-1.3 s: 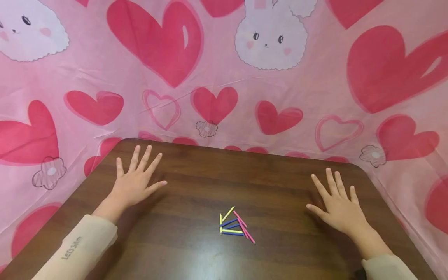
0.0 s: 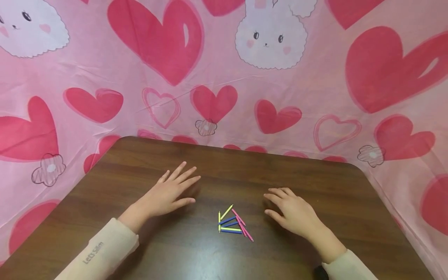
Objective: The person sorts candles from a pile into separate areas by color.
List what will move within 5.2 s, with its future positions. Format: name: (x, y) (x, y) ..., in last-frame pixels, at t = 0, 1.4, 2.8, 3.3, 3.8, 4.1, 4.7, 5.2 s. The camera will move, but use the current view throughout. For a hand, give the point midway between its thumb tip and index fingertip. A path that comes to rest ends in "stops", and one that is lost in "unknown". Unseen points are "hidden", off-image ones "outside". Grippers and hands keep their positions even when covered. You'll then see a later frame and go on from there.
pink candle: (239, 217) (238, 215) (241, 211) (254, 200) (260, 191) stops
left hand: (196, 191) (226, 223) (228, 225) (228, 226) (229, 223) (231, 223) (233, 222) (235, 219)
right hand: (266, 206) (244, 223) (252, 215) (265, 206) (270, 196) stops

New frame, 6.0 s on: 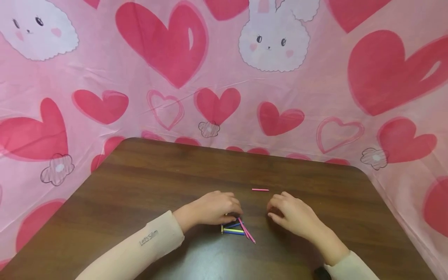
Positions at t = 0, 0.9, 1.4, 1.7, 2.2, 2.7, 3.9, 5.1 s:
pink candle: (244, 228) (244, 228) (246, 228) (246, 227) (241, 218) (238, 208) (253, 186) (262, 186)
left hand: (239, 220) (240, 223) (240, 224) (239, 224) (233, 215) (229, 207) (245, 187) (255, 187)
right hand: (270, 217) (259, 238) (256, 239) (256, 240) (257, 241) (257, 241) (257, 237) (259, 232)

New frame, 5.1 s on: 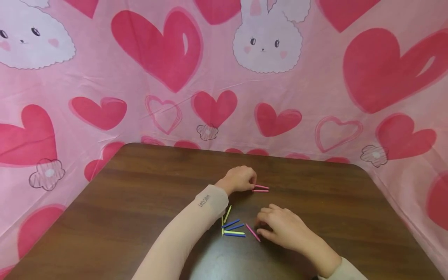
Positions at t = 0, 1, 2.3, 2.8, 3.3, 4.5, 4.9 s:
pink candle: (253, 233) (253, 232) (251, 232) (250, 232) (251, 232) (257, 225) (260, 212)
left hand: (254, 188) (254, 190) (242, 197) (237, 207) (228, 214) (223, 224) (222, 225)
right hand: (258, 233) (257, 235) (256, 240) (255, 240) (258, 237) (266, 230) (268, 216)

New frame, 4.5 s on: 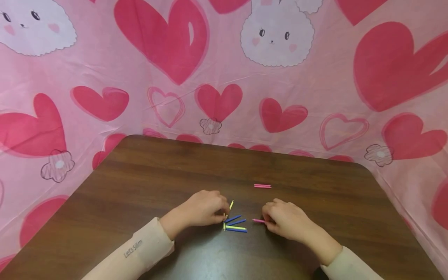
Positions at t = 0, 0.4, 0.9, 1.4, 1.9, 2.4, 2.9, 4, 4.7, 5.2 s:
pink candle: (261, 222) (264, 209) (264, 199) (263, 192) stops
right hand: (270, 227) (271, 213) (271, 203) (269, 196) (268, 193) (267, 191) (270, 196) (257, 221) (248, 230) (248, 232)

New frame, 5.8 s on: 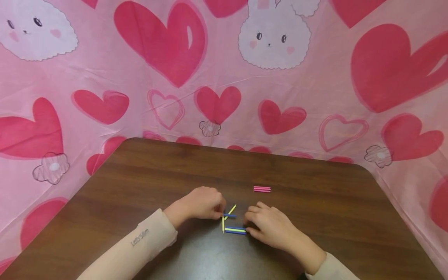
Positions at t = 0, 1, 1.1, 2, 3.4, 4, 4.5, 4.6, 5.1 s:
blue candle: (228, 215) (229, 196) (230, 193) (233, 183) stops
left hand: (219, 218) (223, 199) (224, 197) (227, 185) (227, 185) (225, 191) (224, 204) (223, 207) (221, 218)

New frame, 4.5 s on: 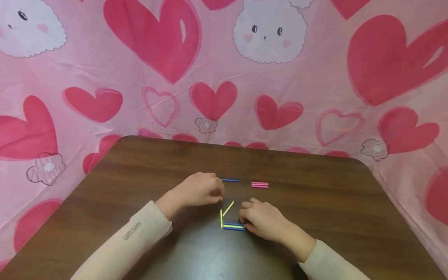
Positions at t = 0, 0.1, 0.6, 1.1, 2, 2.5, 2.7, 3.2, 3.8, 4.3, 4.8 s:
blue candle: (234, 223) (234, 223) (233, 224) (237, 222) (240, 208) (236, 194) (232, 191) (229, 185) stops
left hand: (221, 201) (221, 204) (218, 215) (221, 222) (223, 231) (223, 232) (223, 232) (223, 232) stops
right hand: (245, 228) (245, 229) (245, 228) (249, 225) (252, 211) (247, 198) (243, 194) (239, 188) (239, 186) (239, 184) (247, 192)

